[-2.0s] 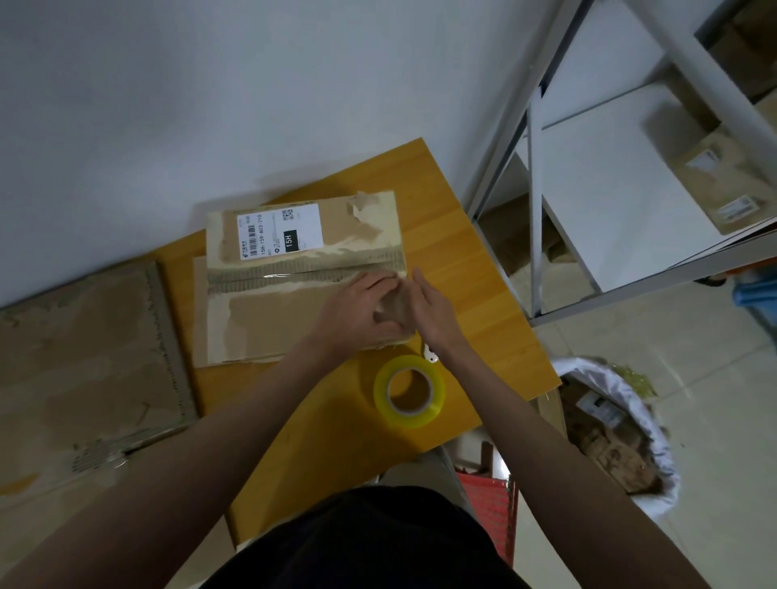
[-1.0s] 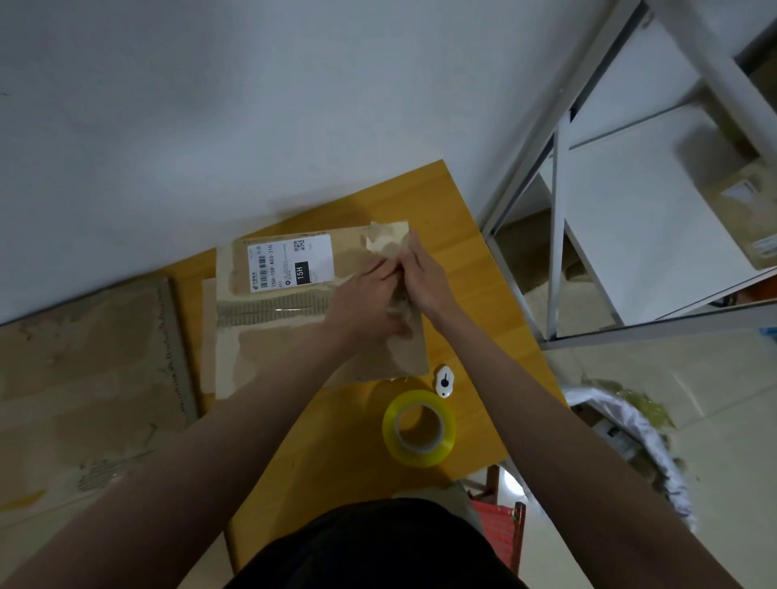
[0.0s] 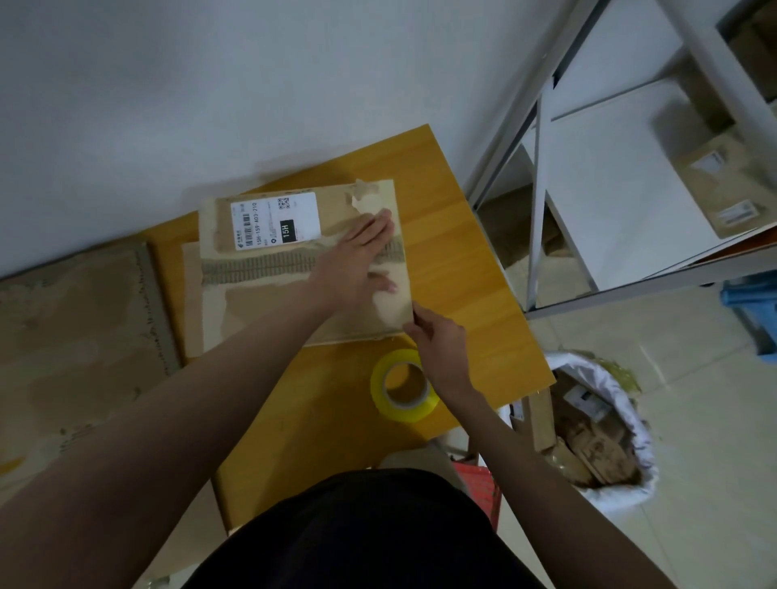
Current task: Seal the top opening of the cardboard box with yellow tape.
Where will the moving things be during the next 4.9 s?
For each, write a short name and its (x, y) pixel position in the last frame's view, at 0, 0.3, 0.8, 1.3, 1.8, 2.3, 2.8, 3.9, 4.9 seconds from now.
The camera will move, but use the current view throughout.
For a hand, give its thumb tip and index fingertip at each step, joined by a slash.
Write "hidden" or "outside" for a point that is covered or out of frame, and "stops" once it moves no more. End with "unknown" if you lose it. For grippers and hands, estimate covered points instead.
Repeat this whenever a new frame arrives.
cardboard box with shipping label: (301, 264) (304, 265) (303, 265) (304, 241) (313, 237) (314, 241) (318, 252) stops
yellow tape roll: (406, 385) (406, 385) (406, 385) (406, 385) (406, 385) (408, 378) (367, 360) (236, 357) (246, 335)
left hand: (400, 285)/(388, 218) (398, 288)/(388, 220) (397, 287)/(388, 220) (324, 330)/(295, 273) (291, 340)/(273, 295) (261, 368)/(255, 306) (276, 377)/(275, 321) (190, 348)/(188, 351) (164, 287)/(158, 265)
right hand: (409, 321)/(407, 299) (419, 330)/(419, 325) (406, 323)/(412, 316) (413, 268)/(418, 271) (405, 345)/(408, 341) (393, 435)/(392, 386) (354, 394)/(363, 363) (214, 397)/(236, 375) (201, 350)/(226, 347)

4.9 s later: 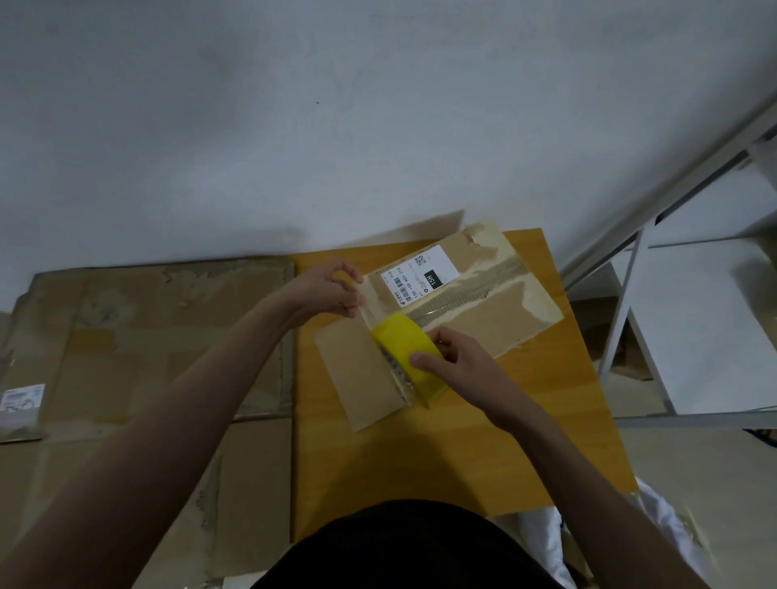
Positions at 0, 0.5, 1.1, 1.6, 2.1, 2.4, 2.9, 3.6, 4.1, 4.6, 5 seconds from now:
yellow tape roll: (410, 356) (407, 340) (390, 333) (386, 323) (384, 324) (403, 363) (404, 362) (447, 409) (444, 406) (448, 418) (464, 441)
left hand: (357, 301)/(357, 283) (360, 280)/(354, 263) (360, 282)/(353, 266) (358, 282)/(354, 272) (331, 318)/(370, 286) (323, 320)/(367, 286) (349, 355)/(385, 309) (355, 377)/(392, 318) (375, 402)/(406, 336) (381, 413)/(410, 346) (377, 418)/(419, 361)
right hand: (410, 354)/(416, 359) (402, 314)/(400, 326) (377, 297)/(380, 313) (368, 342)/(383, 328) (370, 351)/(384, 331) (379, 370)/(399, 376) (380, 367)/(399, 372) (427, 419)/(450, 414) (425, 413)/(449, 409) (439, 448)/(460, 414) (445, 451)/(469, 425)

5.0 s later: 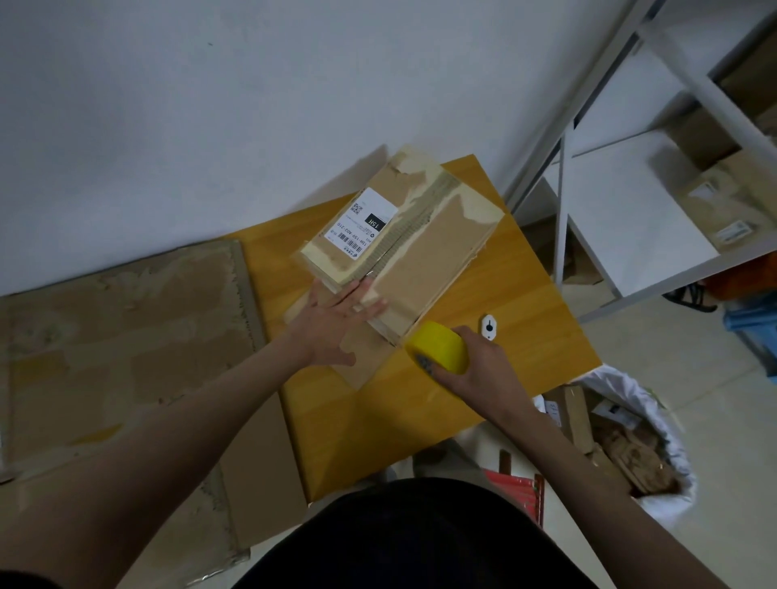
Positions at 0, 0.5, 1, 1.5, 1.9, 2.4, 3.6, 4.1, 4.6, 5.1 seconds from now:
cardboard box with shipping label: (401, 247) (403, 248) (403, 228) (408, 222) (408, 223) stops
yellow tape roll: (438, 349) (435, 355) (417, 341) (432, 342) (432, 342) (432, 342) (436, 346) (441, 346) (440, 346) (445, 362)
small white oval cutter: (488, 327) (488, 327) (488, 327) (489, 324) (484, 327) (426, 305) (452, 297) (457, 334) stops
left hand: (357, 358)/(382, 293) (389, 375)/(400, 302) (414, 345)/(393, 285) (423, 333)/(392, 280) (426, 332)/(395, 284) (417, 330)/(372, 301) (435, 332)/(428, 344) (438, 333)/(436, 342) (438, 331)/(434, 340) (442, 348)/(438, 360)
right hand: (424, 360)/(440, 334) (427, 371)/(443, 347) (421, 376)/(431, 351) (487, 327)/(487, 317) (482, 330)/(490, 314) (440, 304)/(421, 296) (456, 297)/(453, 297) (448, 313)/(437, 308) (415, 320)/(415, 321) (421, 332)/(422, 332)

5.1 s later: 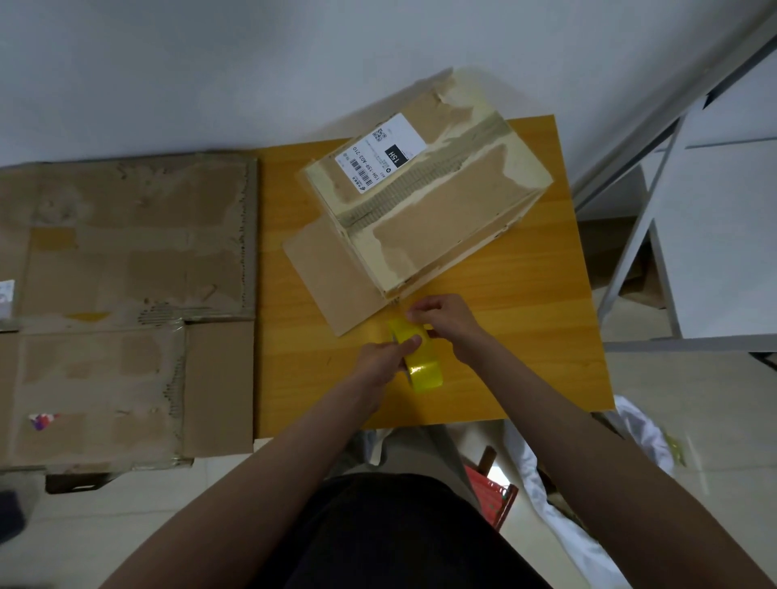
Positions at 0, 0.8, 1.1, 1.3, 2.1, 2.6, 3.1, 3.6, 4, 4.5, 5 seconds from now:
yellow tape roll: (418, 353) (450, 334) (454, 336) (462, 344) (521, 357) (513, 354) stops
left hand: (420, 338)/(413, 349) (462, 345)/(450, 348) (469, 347)/(460, 348) (471, 354)/(465, 351) (469, 340)/(464, 343) (373, 299)/(371, 256) (329, 234)/(329, 191) (318, 186)/(323, 160) (335, 204)/(337, 201) (341, 224)/(342, 212) (320, 198)/(313, 189)
right hand: (405, 312)/(406, 313) (466, 316)/(468, 321) (471, 318)/(474, 322) (489, 322)/(529, 300) (494, 366)/(509, 350) (428, 299)/(420, 270) (379, 282)/(374, 257) (380, 268)/(378, 264) (365, 260)/(376, 259) (358, 255)/(376, 252) (385, 272)/(392, 271)

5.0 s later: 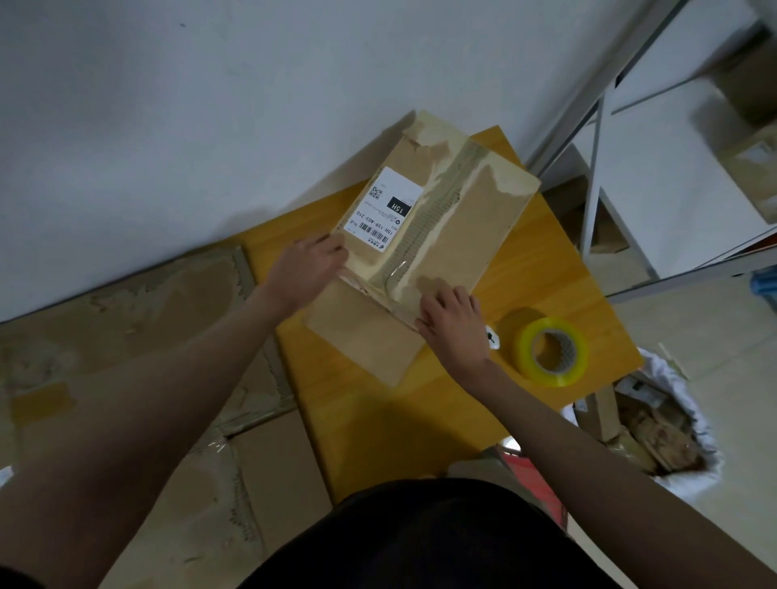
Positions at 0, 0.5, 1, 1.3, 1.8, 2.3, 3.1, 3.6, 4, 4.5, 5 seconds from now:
cardboard box with shipping label: (431, 225) (438, 220) (440, 219) (442, 216) (441, 216) (439, 215) (394, 235) (395, 232) (412, 253) (414, 262) (412, 263)
left hand: (342, 272)/(333, 266) (342, 268)/(335, 252) (347, 260)/(340, 268) (344, 256)/(354, 234) (336, 247)/(350, 242) (452, 304)/(435, 257) (364, 273)/(321, 244) (338, 248)/(304, 243) (352, 262)/(313, 266) (336, 302)/(312, 293) (336, 260)/(295, 265)
right hand: (426, 320)/(435, 318) (462, 321)/(482, 318) (474, 322)/(487, 321) (483, 321)/(483, 309) (478, 319)/(482, 310) (470, 322)/(476, 311) (456, 213)/(449, 181) (455, 191)/(457, 175) (483, 227)/(487, 204) (526, 232)/(493, 249) (487, 199)/(477, 187)

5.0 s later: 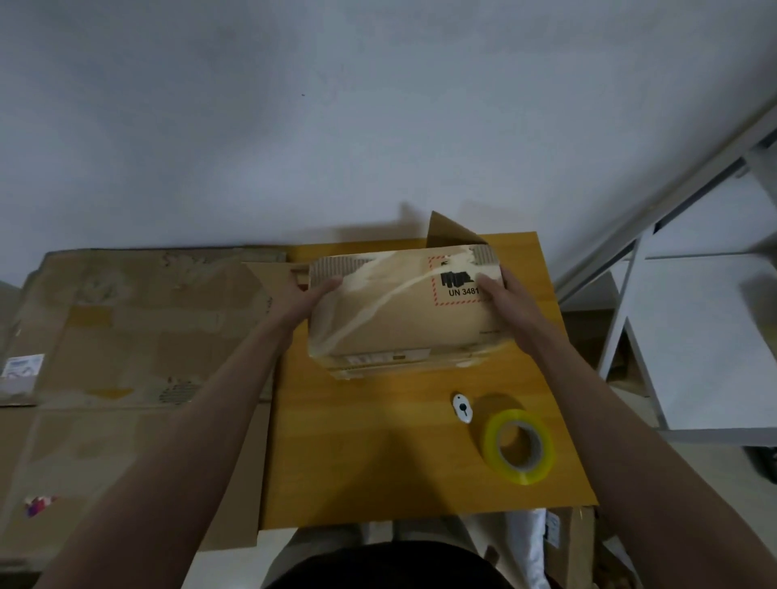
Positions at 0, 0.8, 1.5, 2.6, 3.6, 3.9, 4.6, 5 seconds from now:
cardboard box with shipping label: (407, 307) (388, 306) (388, 302) (392, 299) (386, 285) (389, 288) (384, 293) (383, 297)
left hand: (341, 278)/(314, 275) (337, 356)/(321, 316) (318, 321)/(350, 289) (324, 283)/(299, 253) (311, 221)/(322, 195) (277, 226)/(323, 200) (237, 271)/(317, 217) (239, 270)/(317, 220)
right hand: (480, 275)/(479, 265) (445, 355)/(453, 318) (434, 343)/(416, 299) (462, 292)/(465, 264) (473, 303)/(466, 299) (487, 341)/(480, 339) (479, 367)/(482, 362) (484, 383)/(483, 371)

